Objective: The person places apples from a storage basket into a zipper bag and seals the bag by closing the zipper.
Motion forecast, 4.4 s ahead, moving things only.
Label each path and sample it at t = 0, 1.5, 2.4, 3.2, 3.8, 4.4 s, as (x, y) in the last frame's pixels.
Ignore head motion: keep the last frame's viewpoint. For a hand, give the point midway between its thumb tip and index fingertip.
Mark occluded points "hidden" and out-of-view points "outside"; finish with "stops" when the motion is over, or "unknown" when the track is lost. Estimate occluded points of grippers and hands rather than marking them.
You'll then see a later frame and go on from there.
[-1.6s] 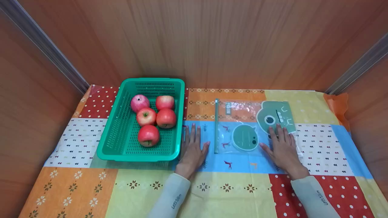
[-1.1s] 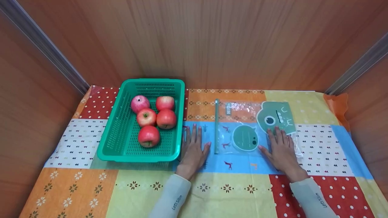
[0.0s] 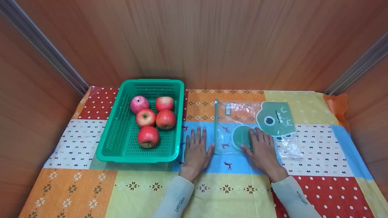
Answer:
left hand: (207, 137) (209, 139) (208, 139) (210, 140) (216, 138) (218, 139)
right hand: (243, 138) (218, 138) (216, 142) (219, 144) (223, 147) (224, 147)

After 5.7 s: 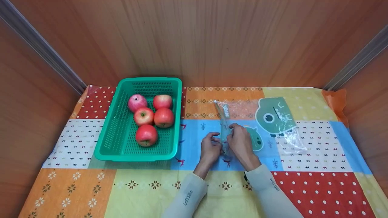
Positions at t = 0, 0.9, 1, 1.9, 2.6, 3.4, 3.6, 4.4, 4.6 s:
left hand: (218, 139) (218, 139) (217, 139) (213, 135) (212, 134) (215, 134) (216, 134) (215, 133) (211, 131)
right hand: (228, 131) (235, 129) (237, 128) stops

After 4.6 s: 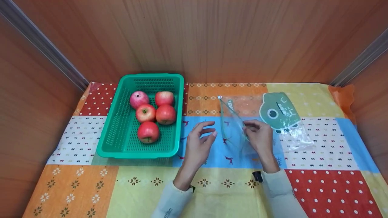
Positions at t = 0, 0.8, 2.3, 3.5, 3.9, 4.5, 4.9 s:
left hand: (213, 128) (180, 121) (152, 129) stops

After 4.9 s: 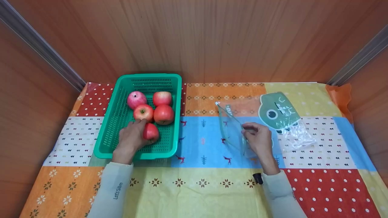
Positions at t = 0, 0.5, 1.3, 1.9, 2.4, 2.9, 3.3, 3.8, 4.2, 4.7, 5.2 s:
red apple: (149, 133) (148, 131) (152, 127) (158, 124) (167, 123) (181, 126) (193, 131) (202, 134) (207, 137) (213, 138) (217, 138)
left hand: (148, 131) (146, 128) (148, 126) (154, 125) (163, 125) (178, 128) (190, 133) (199, 136) (204, 139) (211, 140) (215, 139)

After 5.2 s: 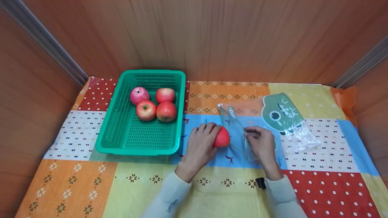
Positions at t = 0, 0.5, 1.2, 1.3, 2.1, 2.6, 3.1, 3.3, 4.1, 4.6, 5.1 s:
red apple: (219, 137) (224, 136) (227, 135) (229, 135) (233, 133) (235, 132) stops
left hand: (217, 138) (221, 137) (226, 135) (227, 135) (230, 133) (231, 131) (233, 130) (234, 130) (239, 132) (236, 134) (234, 132)

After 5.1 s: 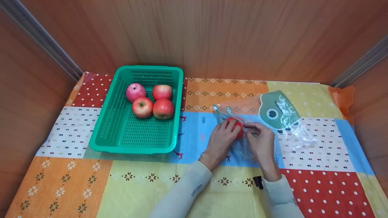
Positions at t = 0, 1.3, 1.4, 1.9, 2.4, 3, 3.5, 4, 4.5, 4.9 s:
left hand: (232, 130) (230, 134) (229, 134) (218, 129) (205, 123) (189, 116) (172, 112) (158, 110) (153, 111) (154, 110)

